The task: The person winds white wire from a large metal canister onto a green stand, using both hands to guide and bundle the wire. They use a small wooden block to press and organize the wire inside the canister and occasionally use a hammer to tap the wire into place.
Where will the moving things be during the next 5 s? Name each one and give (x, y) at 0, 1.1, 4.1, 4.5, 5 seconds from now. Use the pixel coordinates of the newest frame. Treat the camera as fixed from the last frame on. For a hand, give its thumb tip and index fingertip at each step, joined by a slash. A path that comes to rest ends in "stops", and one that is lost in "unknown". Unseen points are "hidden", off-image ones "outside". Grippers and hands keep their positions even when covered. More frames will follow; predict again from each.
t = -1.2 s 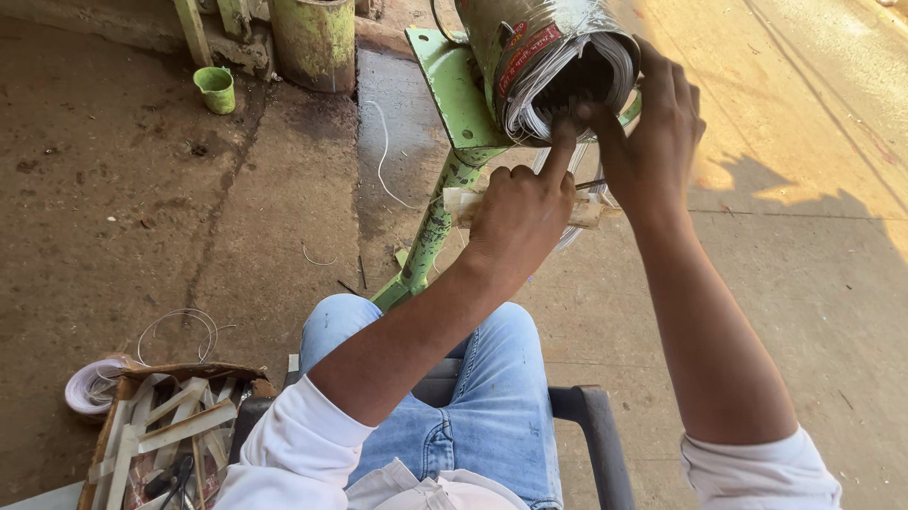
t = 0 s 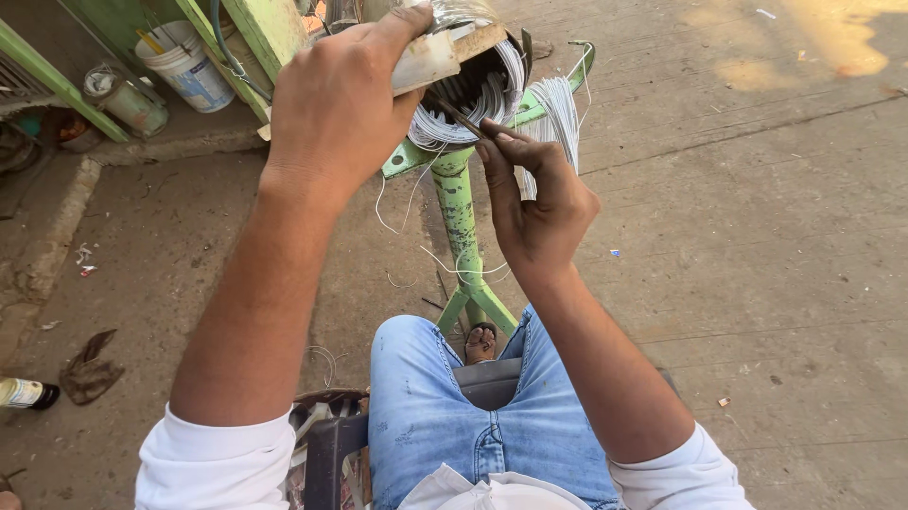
small hammer: hidden hidden (222, 333) (556, 221) (593, 51)
small wooden block with pale strips: (426, 60) (423, 59) outside (431, 305) (370, 87)
left hand: (423, 78)/(423, 3) (421, 77)/(417, 17) (265, 495)/(261, 473) (452, 300)/(428, 269) (390, 90)/(357, 34)
right hand: (485, 142)/(499, 150) (417, 128)/(436, 117) (491, 376)/(478, 343) (594, 256)/(588, 231) (580, 144)/(605, 75)

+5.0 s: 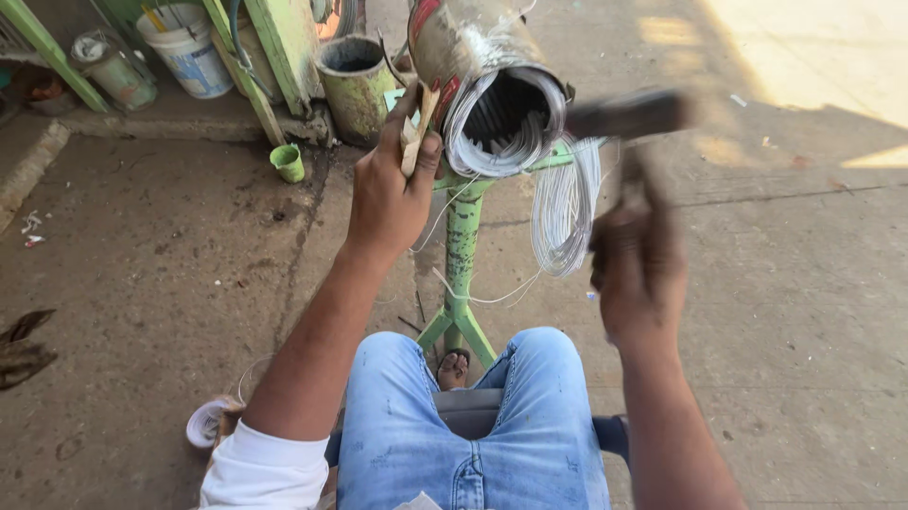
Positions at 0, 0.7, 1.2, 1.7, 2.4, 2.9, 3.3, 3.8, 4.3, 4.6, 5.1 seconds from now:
metal canister with white wire windings: (490, 82) (490, 82) (490, 82) (490, 82) (490, 82) (490, 82) (490, 82) (488, 86) (469, 90) (480, 83) (489, 77)
small hammer: (629, 136) (514, 149) (635, 140) (553, 118) (530, 153) (522, 131) (589, 138) (771, 316) (740, 311) (742, 303) (740, 242)
small wooden block with pale strips: (417, 127) (436, 139) (454, 136) (458, 137) (448, 138) (450, 135) (441, 135) (369, 75) (360, 114) (385, 131) (516, 182)
coil of white wire: (565, 205) (565, 205) (565, 205) (565, 205) (565, 205) (565, 205) (565, 205) (565, 205) (568, 197) (491, 185) (347, 163)
green swivel plate of the stand: (451, 167) (451, 167) (451, 167) (451, 167) (451, 167) (451, 167) (451, 167) (425, 162) (421, 173) (480, 166) (420, 137)
left hand: (438, 135)/(413, 78) (453, 149)/(408, 84) (477, 154)/(408, 87) (484, 155)/(409, 88) (468, 154)/(404, 89) (476, 153)/(405, 90) (451, 145)/(404, 97) outside/(403, 17) (365, 21)/(385, 41) (415, 139)/(380, 112) (497, 184)/(520, 127)
right hand: (605, 213)/(636, 158) (534, 208)/(545, 152) (577, 217)/(592, 155) (584, 194)/(566, 142) (580, 222)/(599, 164) (576, 201)/(572, 153) (630, 229)/(634, 189) (736, 356)/(778, 335) (710, 351)/(748, 331) (710, 346)/(749, 324) (705, 319)/(743, 271)

